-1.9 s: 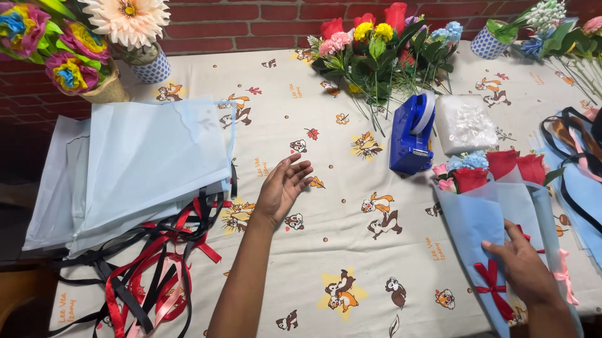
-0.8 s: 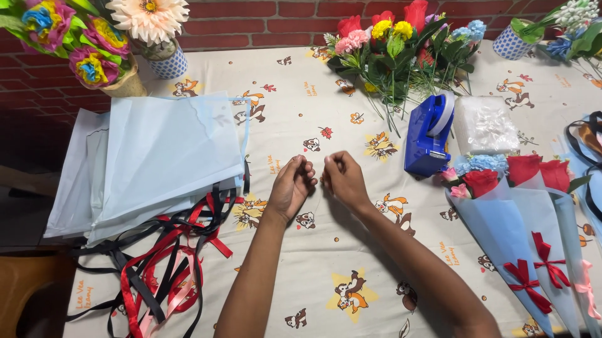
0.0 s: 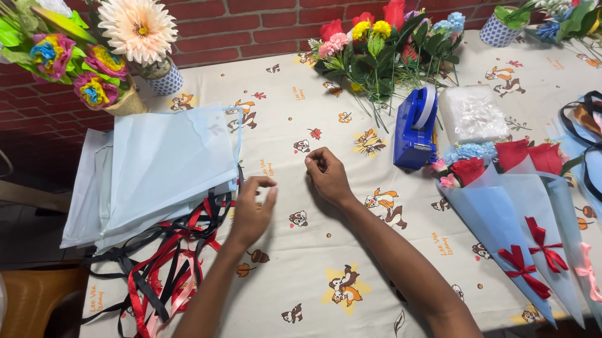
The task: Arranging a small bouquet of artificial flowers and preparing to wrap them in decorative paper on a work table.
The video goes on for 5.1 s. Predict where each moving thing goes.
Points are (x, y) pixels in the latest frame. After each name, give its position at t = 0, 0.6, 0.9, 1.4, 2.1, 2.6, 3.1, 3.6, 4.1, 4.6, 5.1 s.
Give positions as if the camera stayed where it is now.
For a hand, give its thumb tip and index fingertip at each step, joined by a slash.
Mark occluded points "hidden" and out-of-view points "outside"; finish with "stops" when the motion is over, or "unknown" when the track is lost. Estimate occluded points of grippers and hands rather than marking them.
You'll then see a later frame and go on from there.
pale blue translucent wrapping sheet: (169, 164) (171, 161) (172, 151) (284, 121) (307, 133) (297, 127) (299, 126) (300, 133) stops
left hand: (276, 188)/(275, 184) (177, 202)/(174, 198) (171, 179)/(165, 181) (308, 177)/(307, 171) (303, 203)/(300, 199) (307, 206)/(308, 203) (305, 209)/(306, 208) (307, 208)/(309, 199) (308, 211)/(313, 204) (305, 214)/(315, 205) (305, 211)/(303, 194)
right hand: (308, 160)/(307, 159) (310, 161)/(307, 161) (310, 161)/(308, 160) (313, 170)/(314, 160) (337, 153)/(346, 137) (321, 155)/(332, 142) (330, 151)/(340, 143) (340, 147)/(351, 134) (347, 147)/(355, 136) (352, 146)/(362, 138) (352, 154)/(358, 139)

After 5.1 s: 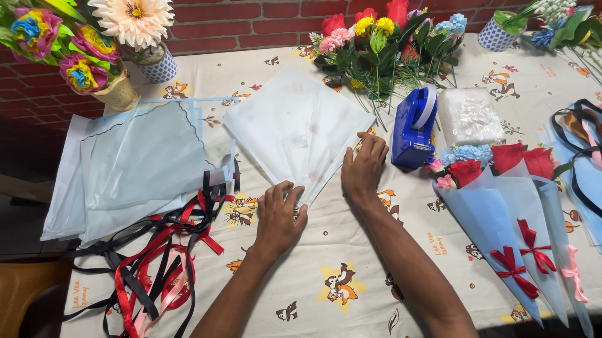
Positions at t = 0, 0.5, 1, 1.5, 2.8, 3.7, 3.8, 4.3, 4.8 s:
pale blue translucent wrapping sheet: (297, 130) (298, 130) (297, 137) (304, 141) (300, 143) (295, 134) stops
yellow carnation stem: (376, 38) (376, 38) (376, 38) (376, 38) (376, 38) (370, 36) (362, 34) (296, 117) (279, 142)
left hand: (304, 207)/(302, 189) (304, 213)/(288, 179) (287, 193)/(280, 178) (293, 198)/(273, 172) (327, 189)/(299, 159) (320, 177)/(301, 154) (318, 176)/(303, 157) (300, 163)/(303, 156) (300, 167)/(300, 168)
right hand: (352, 150)/(359, 136) (298, 185)/(295, 164) (308, 207)/(312, 174) (310, 217)/(315, 181) (347, 194)/(347, 183) (375, 94)/(380, 97) (378, 90)/(379, 92) (325, 176)/(322, 176) (313, 193)/(316, 198)

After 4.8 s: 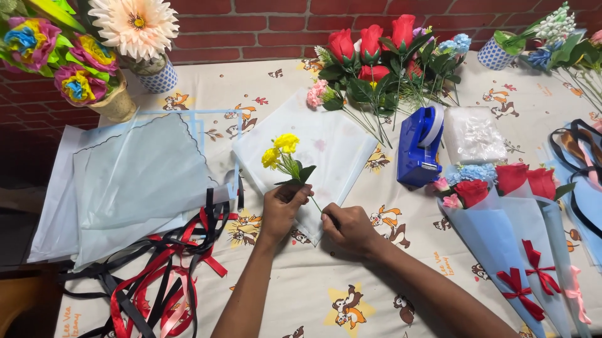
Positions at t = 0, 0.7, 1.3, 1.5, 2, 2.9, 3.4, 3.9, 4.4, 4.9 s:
yellow carnation stem: (289, 162) (293, 155) (289, 151) (289, 150) (268, 151) (265, 153) (250, 157) (264, 152) (251, 157) (270, 154)
red rose stem: (371, 45) (371, 45) (365, 45) (374, 39) (313, 113) (301, 137) (287, 152) (299, 140) (285, 151) (305, 150)
left hand: (310, 188)/(309, 188) (307, 184)/(303, 186) (305, 185)/(302, 185) (305, 184)/(304, 183) (286, 176)/(292, 176) (310, 184)/(288, 181) (298, 176)/(280, 178) (302, 178)/(293, 175) (302, 177)/(291, 179) (291, 175)/(305, 180)
right hand: (323, 215)/(325, 220) (349, 163)/(349, 163) (378, 115)/(381, 114) (379, 111)/(379, 109) (336, 189)/(328, 181) (308, 212)/(310, 212) (303, 232)/(310, 235) (307, 219)/(310, 223) (306, 215)/(304, 209) (320, 190)/(319, 183)

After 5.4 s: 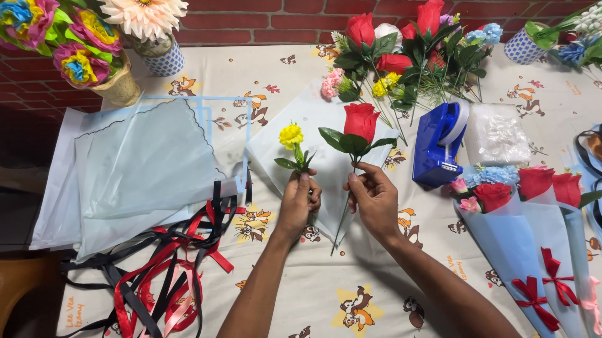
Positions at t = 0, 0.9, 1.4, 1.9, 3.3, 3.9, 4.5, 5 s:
red rose stem: (357, 137) (324, 149) (321, 152) (324, 151) (332, 146) (320, 146) (318, 151) (319, 156)
left hand: (303, 173)/(316, 172) (323, 180)/(324, 185) (328, 182)/(327, 187) (332, 183)/(331, 186) (320, 179)/(319, 182) (322, 182)/(316, 185) (324, 183)/(319, 185) (320, 179)/(316, 183)
right hand: (354, 177)/(353, 164) (326, 189)/(327, 176) (327, 208)/(325, 179) (329, 209)/(334, 185) (330, 215)/(332, 209) (326, 215)/(328, 209) (326, 220)/(327, 217) (328, 225)/(328, 224)

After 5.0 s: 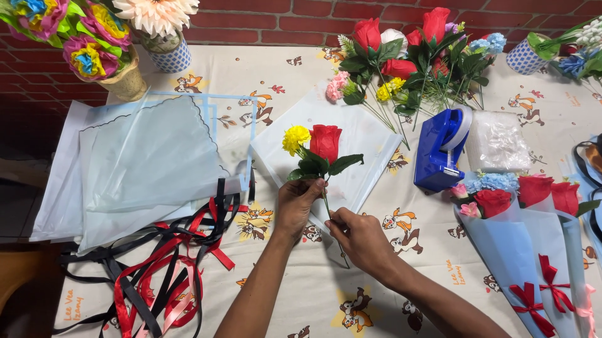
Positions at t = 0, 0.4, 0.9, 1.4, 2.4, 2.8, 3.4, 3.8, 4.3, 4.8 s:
yellow carnation stem: (300, 150) (302, 150) (307, 153) (298, 156) (295, 155) (292, 156) (300, 150) (294, 151) (289, 150) (276, 146)
red rose stem: (325, 156) (327, 157) (331, 160) (326, 161) (322, 160) (320, 158) (328, 152) (321, 152) (315, 150) (301, 144)
left hand: (325, 179)/(321, 183) (325, 181)/(317, 185) (327, 183)/(321, 187) (323, 188)/(322, 193) (321, 184)/(322, 190) (322, 183)/(326, 190) (330, 188)/(338, 182) (330, 188)/(333, 188) (323, 183)/(326, 183) (311, 176)/(313, 176)
right hand: (331, 225)/(331, 224) (331, 229)/(331, 228) (327, 235)/(328, 232) (322, 235)/(324, 233) (327, 212)/(322, 224) (328, 209)/(320, 218) (336, 204)/(326, 213) (332, 205)/(326, 212) (334, 216)/(324, 231) (382, 121)/(379, 115)

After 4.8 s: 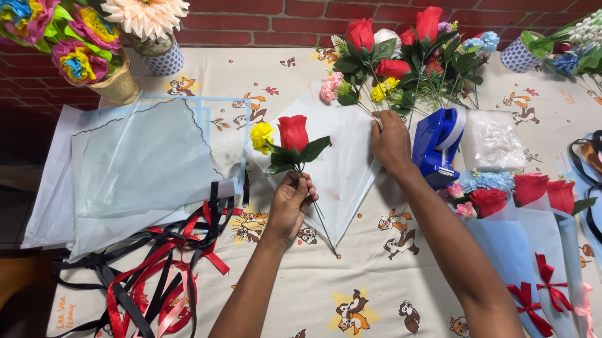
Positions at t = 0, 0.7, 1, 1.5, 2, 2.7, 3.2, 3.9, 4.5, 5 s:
yellow carnation stem: (269, 148) (275, 143) (279, 144) (285, 141) (287, 141) (280, 141) (298, 147) (293, 145) (289, 145) (300, 146)
pink carnation stem: (338, 90) (333, 85) (381, 86) (545, 90) (321, 133) (319, 127) (316, 125) (331, 132) (313, 132) (327, 134)
left hand: (305, 178)/(307, 178) (305, 178)/(310, 177) (309, 178)/(313, 177) (310, 179)/(307, 182) (309, 179)/(312, 178) (309, 175)/(314, 174) (323, 181)/(321, 182) (323, 183)/(320, 184) (320, 179)/(315, 182) (328, 183)/(327, 183)
right hand: (376, 121)/(374, 115) (377, 109)/(374, 105) (384, 107)/(384, 105) (497, 87)/(498, 89) (321, 186)/(323, 172) (329, 182)/(329, 173) (323, 186)/(320, 175) (322, 194)/(326, 181) (323, 199)/(326, 191) (327, 183)/(326, 181)

